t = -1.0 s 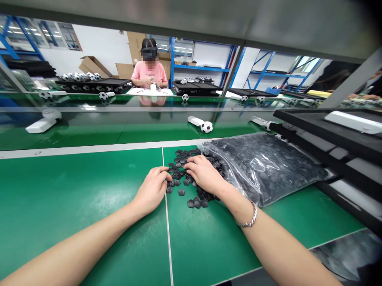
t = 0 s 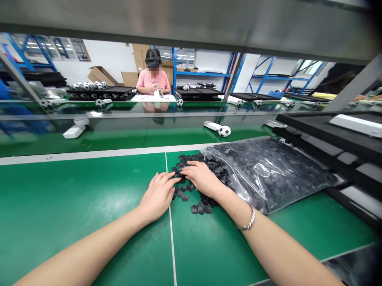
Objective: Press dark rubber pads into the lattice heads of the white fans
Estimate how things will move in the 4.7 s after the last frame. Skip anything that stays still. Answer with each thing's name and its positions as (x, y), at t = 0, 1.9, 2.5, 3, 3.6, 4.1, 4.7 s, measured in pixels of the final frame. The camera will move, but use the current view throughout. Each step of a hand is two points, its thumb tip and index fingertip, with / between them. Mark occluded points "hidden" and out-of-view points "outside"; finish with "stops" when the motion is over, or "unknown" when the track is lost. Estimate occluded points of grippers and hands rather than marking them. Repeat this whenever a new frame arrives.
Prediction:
white handheld fan with lattice head: (76, 128) (113, 120) (111, 195) (106, 190) (108, 180) (116, 176) (129, 182)
dark rubber pad: hidden hidden (174, 171) (161, 177) (147, 199) (147, 198) (149, 205)
left hand: (172, 187)/(181, 179) (117, 129)/(111, 127) (105, 226)/(114, 196) (148, 201)/(155, 175) (150, 204)/(151, 177) (151, 202)/(151, 177) (142, 201)/(151, 179)
right hand: (186, 176)/(180, 174) (187, 178)/(178, 174) (175, 172)/(176, 172) (162, 178)/(162, 175) (150, 197)/(151, 198) (149, 199)/(152, 186) (174, 168)/(174, 169)

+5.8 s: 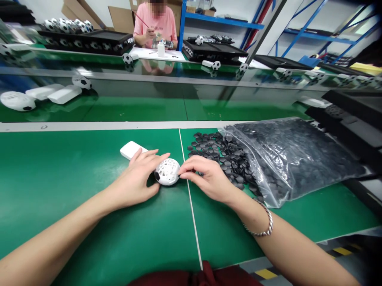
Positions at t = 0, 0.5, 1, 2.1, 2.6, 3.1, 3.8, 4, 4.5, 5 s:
white handheld fan with lattice head: (155, 164) (153, 165) (154, 165) (159, 164) (163, 163) (167, 164) stops
dark rubber pad: (179, 175) (169, 181) (168, 181) (165, 186) (155, 185) stops
dark rubber pad: hidden hidden hidden hidden (193, 160) (182, 166) (168, 190) (166, 188) (169, 187) (170, 186)
left hand: (159, 180)/(170, 156) (174, 186)/(169, 159) (173, 184)/(169, 157) (175, 188)/(175, 163) (168, 189)/(177, 165) (161, 189)/(172, 161) (167, 193)/(177, 165) (173, 194)/(178, 164) (173, 189)/(177, 165) (173, 186)/(176, 166)
right hand: (181, 175)/(179, 177) (171, 181)/(170, 177) (169, 181)/(170, 164) (192, 158)/(189, 154) (195, 162)/(194, 159) (187, 165)/(179, 166) (175, 188)/(170, 193) (170, 188)/(170, 194) (173, 187)/(174, 179) (171, 187)/(174, 177)

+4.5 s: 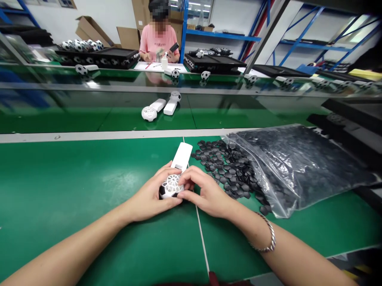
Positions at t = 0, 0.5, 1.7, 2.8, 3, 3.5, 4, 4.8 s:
white handheld fan with lattice head: (176, 172) (177, 173) (169, 158) (165, 159) (162, 158) (135, 106) (147, 106) (241, 113)
white handheld fan with lattice head: (153, 110) (153, 110) (153, 110) (153, 110) (153, 110) (153, 110) (229, 86) (163, 168)
dark rubber pad: (176, 195) (177, 194) (155, 177) (151, 176) (149, 174) hidden hidden hidden
left hand: (179, 198)/(183, 173) (179, 194)/(182, 174) (161, 177)/(166, 159) (160, 174)/(166, 159) (160, 174)/(166, 159) (138, 114)/(133, 111) (149, 120)/(140, 105) (169, 173)/(164, 151)
right hand: (180, 195)/(180, 187) (177, 195)/(180, 185) (195, 154)/(192, 154) (165, 172)/(169, 169) (162, 173)/(168, 168) (219, 117)/(224, 111) (222, 109)/(226, 105) (199, 154)/(198, 155)

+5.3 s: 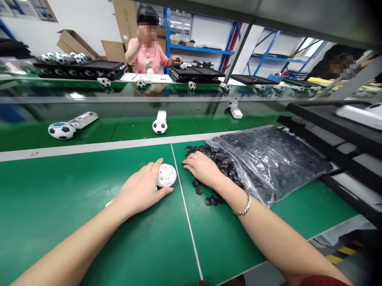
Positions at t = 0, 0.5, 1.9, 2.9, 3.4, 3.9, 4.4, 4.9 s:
white handheld fan with lattice head: (159, 180) (158, 181) (154, 181) (152, 179) (154, 175) (155, 171) stops
dark rubber pad: hidden (182, 165) (166, 185) (159, 184) (160, 186) (159, 182) stops
dark rubber pad: hidden hidden hidden hidden (190, 169) (182, 173) (172, 185) (171, 184)
left hand: (171, 185)/(162, 159) (168, 187)/(164, 160) (168, 185)/(167, 163) (151, 183)/(162, 164) (151, 180)/(172, 167) (153, 182)/(169, 163) (175, 191)/(170, 163) (172, 186)/(170, 165)
right hand: (184, 167)/(183, 165) (185, 166)/(181, 164) (169, 183)/(173, 185) (195, 162)/(195, 163) (193, 170)/(191, 168) (185, 173)/(181, 174) (175, 184)/(175, 185) (173, 184)/(171, 168)

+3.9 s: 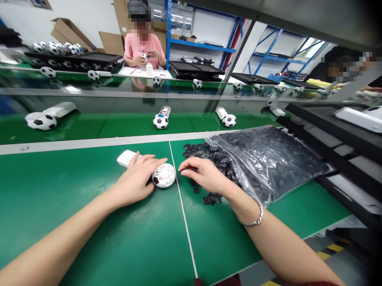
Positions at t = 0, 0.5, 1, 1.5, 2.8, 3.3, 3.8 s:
white handheld fan with lattice head: (152, 169) (151, 168) (153, 169) (159, 172) (160, 169) stops
dark rubber pad: (180, 172) (169, 183) (168, 182) (169, 191) (154, 189) stops
dark rubber pad: hidden hidden hidden hidden (175, 178) (171, 186) (168, 186)
left hand: (150, 180)/(166, 161) (172, 189)/(168, 161) (169, 184)/(168, 163) (172, 195)/(176, 170) (161, 191)/(171, 172) (163, 191)/(171, 172) (168, 188)/(172, 173)
right hand: (183, 172)/(179, 172) (172, 182)/(172, 184) (170, 183)/(169, 166) (191, 158)/(191, 156) (177, 179)/(176, 178) (172, 186)/(172, 189) (168, 186)/(172, 182)

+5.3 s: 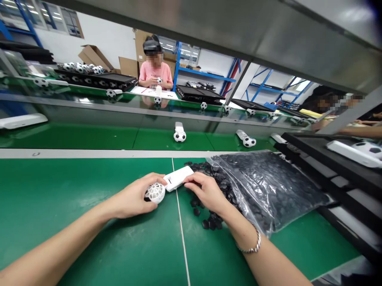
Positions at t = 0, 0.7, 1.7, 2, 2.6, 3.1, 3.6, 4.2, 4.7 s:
white handheld fan with lattice head: (168, 184) (167, 188) (152, 168) (132, 121) (167, 128) stops
white handheld fan with lattice head: (18, 122) (18, 122) (18, 122) (18, 122) (97, 123) (121, 146) (144, 198) (167, 197) (166, 198)
dark rubber pad: (184, 183) (162, 201) (154, 175) hidden hidden hidden hidden hidden hidden
dark rubber pad: hidden hidden hidden hidden hidden hidden hidden (175, 194) (168, 201)
left hand: (152, 202)/(168, 185) (158, 206)/(171, 188) (155, 179)/(156, 165) (141, 135)/(136, 131) (92, 131)/(82, 124) (106, 155)/(104, 147) (141, 211)/(148, 188) (166, 202)/(169, 173) (174, 203)/(169, 176)
right hand: (186, 184)/(184, 183) (165, 199)/(165, 201) (180, 185)/(179, 180) (183, 182)/(184, 178) (197, 183)/(196, 181) (190, 192)/(186, 189) (191, 190)/(190, 193) (179, 193)/(176, 194) (172, 202)/(167, 203)

